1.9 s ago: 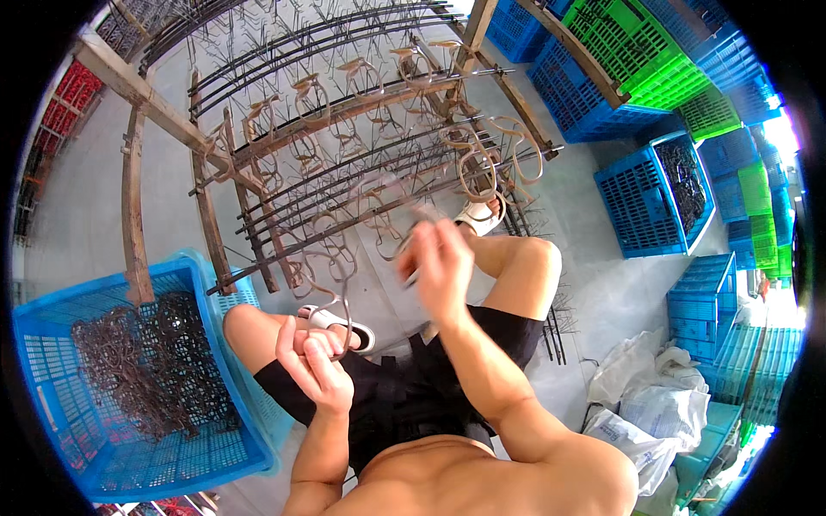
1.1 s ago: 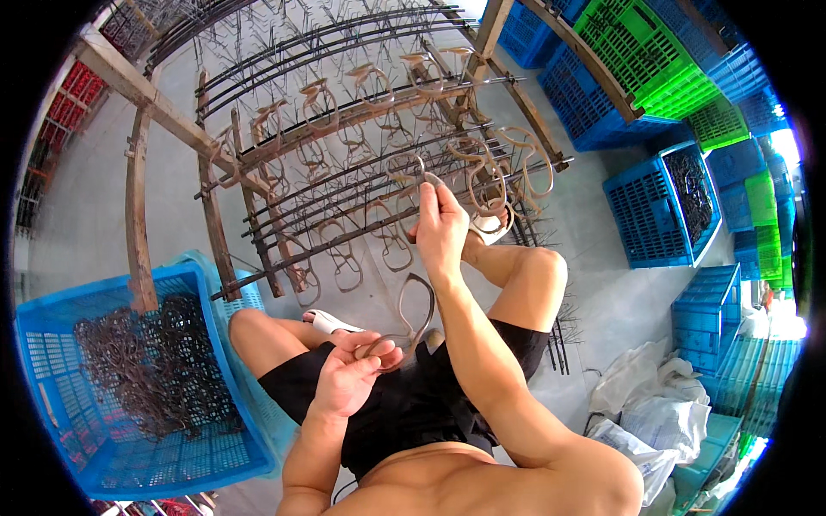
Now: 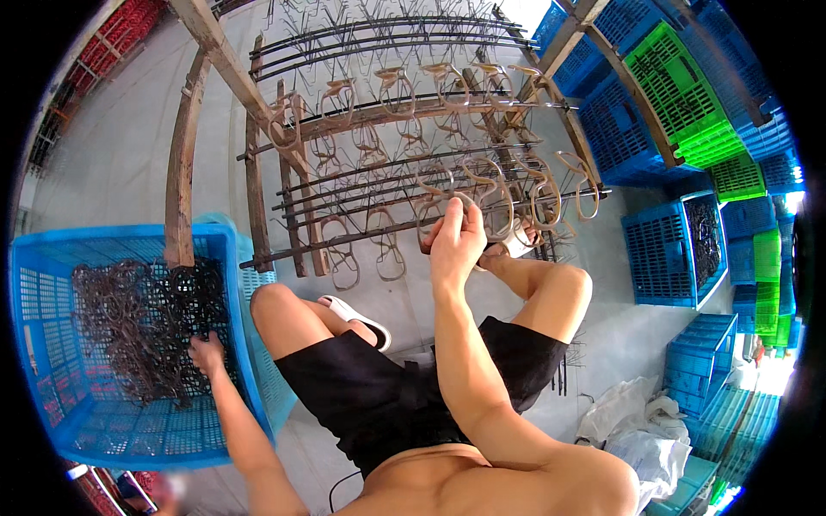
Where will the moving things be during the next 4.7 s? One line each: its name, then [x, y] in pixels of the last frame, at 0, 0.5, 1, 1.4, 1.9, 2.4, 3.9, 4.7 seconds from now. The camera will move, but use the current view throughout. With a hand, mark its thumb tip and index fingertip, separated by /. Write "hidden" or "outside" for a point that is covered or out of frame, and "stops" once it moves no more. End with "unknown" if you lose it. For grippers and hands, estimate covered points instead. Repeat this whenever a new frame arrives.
brown eyeglass frame: [436, 206] [438, 204] [434, 203] [417, 211] stops
brown eyeglass frame: hidden hidden hidden hidden hidden [292, 293] [356, 223] [351, 223]
brown eyeglass frame: hidden hidden hidden hidden hidden [275, 341] [286, 338] [291, 321]
left hand: [211, 335]/[199, 342] [227, 362]/[213, 359] [222, 338]/[227, 338] [214, 338]/[213, 339] [219, 363]/[219, 366] [294, 366]/[303, 352] [296, 356]/[274, 345] [280, 338]/[285, 338]
right hand: [454, 201]/[444, 209] [458, 200]/[448, 216] [451, 198]/[438, 212] [436, 203]/[426, 207] [440, 200]/[437, 209] [320, 311]/[315, 292] [360, 219]/[363, 216] [363, 233]/[366, 228]

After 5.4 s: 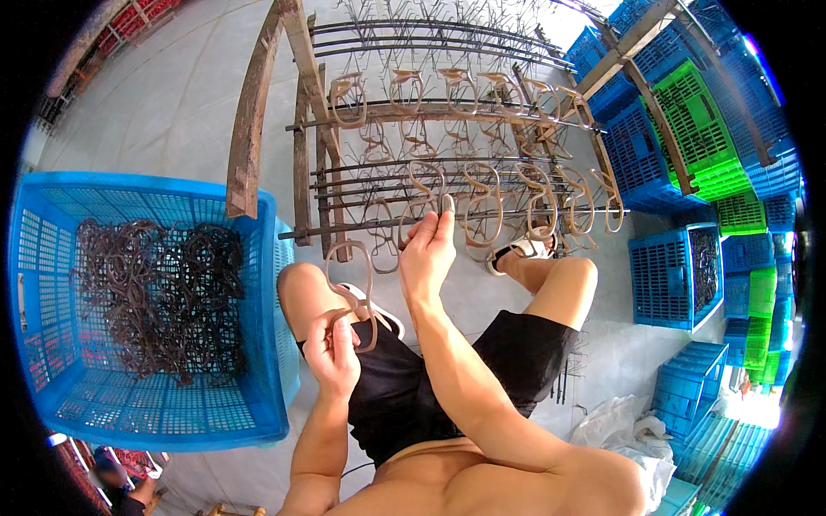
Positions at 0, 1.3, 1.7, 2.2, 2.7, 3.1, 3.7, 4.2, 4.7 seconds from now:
brown eyeglass frame: [481, 204] [481, 204] [481, 204] [481, 204] [481, 204] [481, 204] [481, 204] [481, 204] [570, 248]
brown eyeglass frame: [426, 203] [423, 209] [421, 211] [421, 211] [421, 211] [421, 211] [421, 211] [421, 211] [454, 260]
brown eyeglass frame: [351, 294] [362, 286] [373, 213] [370, 209] [365, 211] [349, 215] [357, 212] [402, 216] [299, 275]
black metal rod with wire prongs: [457, 215] [457, 215] [457, 215] [457, 215] [457, 215] [457, 215] [457, 215] [478, 217] [511, 260]
left hand: [342, 320]/[346, 315] [351, 310]/[357, 304] [348, 253]/[336, 240] [335, 216]/[337, 219] [330, 222]/[338, 224] [327, 227]/[334, 226] [327, 218]/[338, 227] [309, 242]/[298, 217] [265, 274]/[249, 247]
right hand: [431, 214]/[425, 220] [429, 223]/[444, 204] [386, 234]/[387, 215] [379, 218]/[374, 222] [369, 219]/[364, 227] [349, 224]/[350, 212] [355, 220]/[362, 205] [615, 245]/[617, 234] [662, 225]/[662, 224]

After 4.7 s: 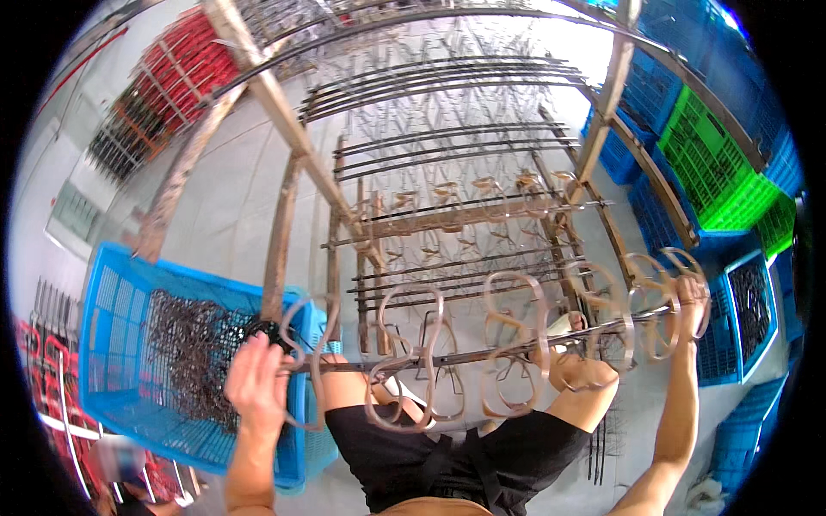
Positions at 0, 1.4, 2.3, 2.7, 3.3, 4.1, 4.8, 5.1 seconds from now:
brown eyeglass frame: [514, 343] [410, 135] stops
brown eyeglass frame: [405, 357] [344, 150] stops
brown eyeglass frame: [307, 361] [304, 157] stops
black metal rod with wire prongs: [478, 355] [455, 127] stops
black metal rod with wire prongs: [458, 13] [444, 22] [492, 312] [480, 288] [486, 301] stops
brown eyeglass frame: hidden hidden hidden hidden hidden hidden [404, 324] [641, 298]
brown eyeglass frame: hidden hidden hidden hidden hidden hidden [311, 397] [400, 432]
left hand: [286, 358]/[275, 339] [211, 96]/[226, 105] [339, 334]/[358, 328] [374, 303]/[381, 303] [288, 344]/[276, 347] [280, 336]/[278, 336] [301, 416]/[294, 400] [378, 436]/[384, 434]
right hand: [671, 284]/[670, 283] [640, 39]/[630, 46] [619, 261]/[616, 260] [629, 269]/[623, 271] [485, 400]/[490, 390] [448, 405]/[454, 401] [440, 348]/[433, 342] [654, 290]/[649, 285]

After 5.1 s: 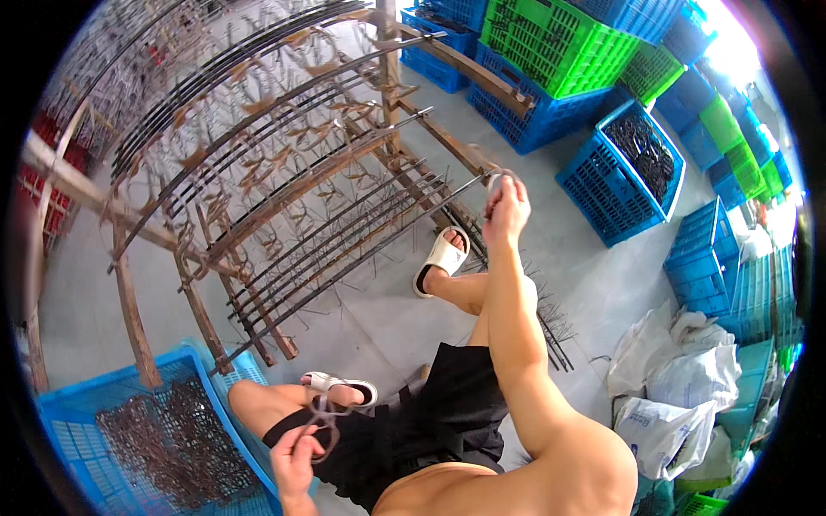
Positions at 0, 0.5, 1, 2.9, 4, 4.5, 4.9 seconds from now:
brown eyeglass frame: [490, 191] [436, 184] stops
brown eyeglass frame: [323, 423] [368, 381] [364, 380] [392, 266] [390, 213] [382, 220] [393, 218]
brown eyeglass frame: hidden hidden hidden [331, 380] [356, 394] [360, 389] [363, 386]
left hand: [306, 436]/[312, 431] [357, 399]/[359, 399] [353, 397]/[356, 395] [320, 376]/[326, 369] [337, 404]/[336, 390] [344, 400]/[342, 386] [347, 396]/[346, 381]
right hand: [503, 178]/[496, 175] [458, 179]/[455, 184] [455, 179]/[453, 180] [401, 268]/[396, 276] [410, 203]/[404, 211] [398, 214]/[395, 218] [394, 214]/[391, 212]

